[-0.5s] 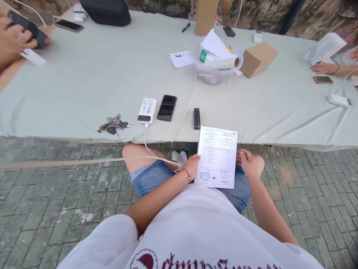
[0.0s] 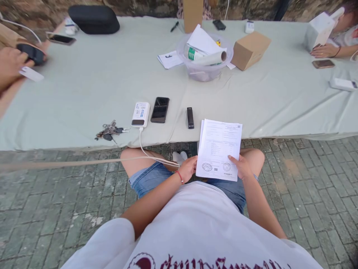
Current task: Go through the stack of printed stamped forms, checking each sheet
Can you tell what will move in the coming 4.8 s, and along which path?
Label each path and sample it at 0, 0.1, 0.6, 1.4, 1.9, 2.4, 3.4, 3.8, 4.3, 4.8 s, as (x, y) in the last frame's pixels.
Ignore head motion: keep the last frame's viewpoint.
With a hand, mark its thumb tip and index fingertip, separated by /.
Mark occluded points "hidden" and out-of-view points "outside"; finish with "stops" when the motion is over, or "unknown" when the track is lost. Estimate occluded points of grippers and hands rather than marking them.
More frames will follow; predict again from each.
left hand: (200, 156)/(202, 159) (202, 161)/(202, 163) (201, 158)/(205, 161) (198, 158)/(202, 158) (199, 159)/(201, 160) (201, 161)/(202, 161) (201, 162)/(204, 161) (201, 162)/(202, 159) (204, 163)/(204, 159) (211, 164)/(209, 158)
right hand: (228, 156)/(227, 153) (228, 155)/(227, 152) (229, 157)/(230, 153) (234, 160)/(233, 157) (244, 161)/(244, 157) (238, 161)/(236, 158) (246, 158)/(245, 155) (245, 157)/(244, 154) (233, 151)/(234, 149) (226, 158)/(225, 154)

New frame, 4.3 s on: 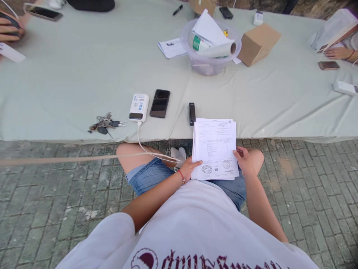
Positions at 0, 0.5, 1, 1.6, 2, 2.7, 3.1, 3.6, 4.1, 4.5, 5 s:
stack of printed stamped forms: (215, 149) (220, 148) (239, 122) (242, 117) (234, 124) (219, 146) (217, 146) (216, 149) (212, 150) (212, 150) (208, 146)
left hand: (205, 162)/(204, 157) (211, 163)/(209, 156) (219, 124)/(216, 113) (215, 127)/(210, 123) (218, 135)/(218, 135) (201, 139)/(201, 138) (199, 138)/(202, 136) (197, 139)/(200, 138) (194, 140)/(196, 140) (193, 140)/(194, 141) (191, 139)/(192, 142)
right hand: (233, 150)/(235, 148) (226, 157)/(225, 153) (242, 127)/(241, 118) (232, 125)/(234, 112) (243, 132)/(239, 127) (237, 149)/(232, 149) (240, 148)/(235, 148) (236, 148)/(233, 152) (233, 146)/(230, 147) (233, 146)/(230, 146) (226, 140)/(225, 144)

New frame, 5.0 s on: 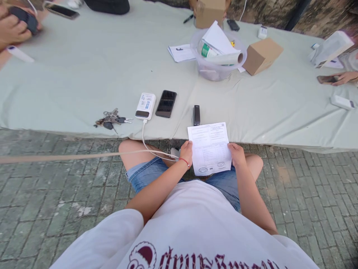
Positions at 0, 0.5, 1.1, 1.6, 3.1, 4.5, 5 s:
stack of printed stamped forms: (210, 148) (210, 148) (211, 149) (209, 148) (211, 151) (219, 154) (225, 150)
left hand: (194, 140)/(194, 143) (195, 137)/(195, 141) (195, 145)/(195, 152) (195, 144)/(194, 148) (197, 145)/(196, 151) unknown
right hand: (228, 144)/(226, 147) (228, 144)/(228, 146) (228, 146)/(227, 146) (227, 140)/(226, 142) (207, 132)/(196, 119) (237, 162)/(234, 159) (235, 159)/(233, 156)

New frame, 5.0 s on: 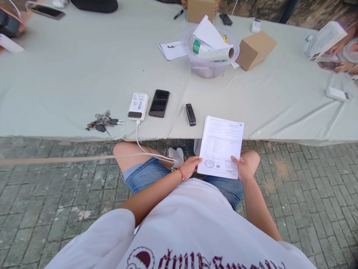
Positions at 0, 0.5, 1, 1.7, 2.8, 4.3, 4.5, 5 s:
stack of printed stamped forms: (221, 147) (217, 150) (217, 148) (220, 152) (223, 149) (229, 149) stops
left hand: (205, 158)/(205, 160) (197, 157)/(202, 160) (199, 160)/(198, 158) (199, 161)/(198, 159) (195, 157)/(198, 156) (196, 160)/(197, 156) (198, 161)/(199, 157) (197, 163)/(197, 157)
right hand: (232, 156)/(230, 153) (228, 159)/(228, 154) (222, 166)/(222, 160) (228, 174)/(228, 166) (232, 166)/(234, 158) (241, 168)/(246, 161) (233, 167)/(236, 160) unknown

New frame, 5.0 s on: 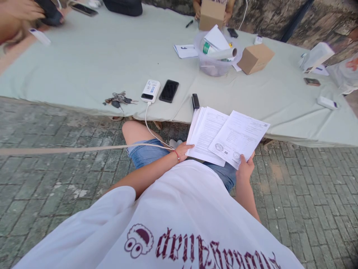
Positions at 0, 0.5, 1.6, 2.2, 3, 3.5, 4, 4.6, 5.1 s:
stack of printed stamped forms: (225, 137) (227, 137) (212, 136) (217, 135) (230, 101) (235, 106) (216, 133) (214, 134) (216, 137)
left hand: (197, 147)/(197, 143) (196, 147)/(196, 143) (197, 148)/(197, 144) (203, 148)/(201, 144) (207, 111)/(208, 101) unknown

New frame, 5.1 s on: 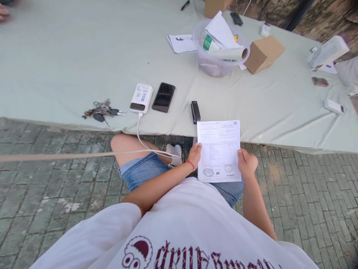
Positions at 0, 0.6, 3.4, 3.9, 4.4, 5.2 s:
stack of printed stamped forms: (219, 151) (220, 152) (215, 149) (214, 147) (214, 145) (211, 147)
left hand: (203, 142)/(204, 144) (207, 144)/(209, 144) (199, 138)/(199, 139) (198, 134)/(198, 137) (198, 138)/(200, 143) (196, 143)/(198, 147)

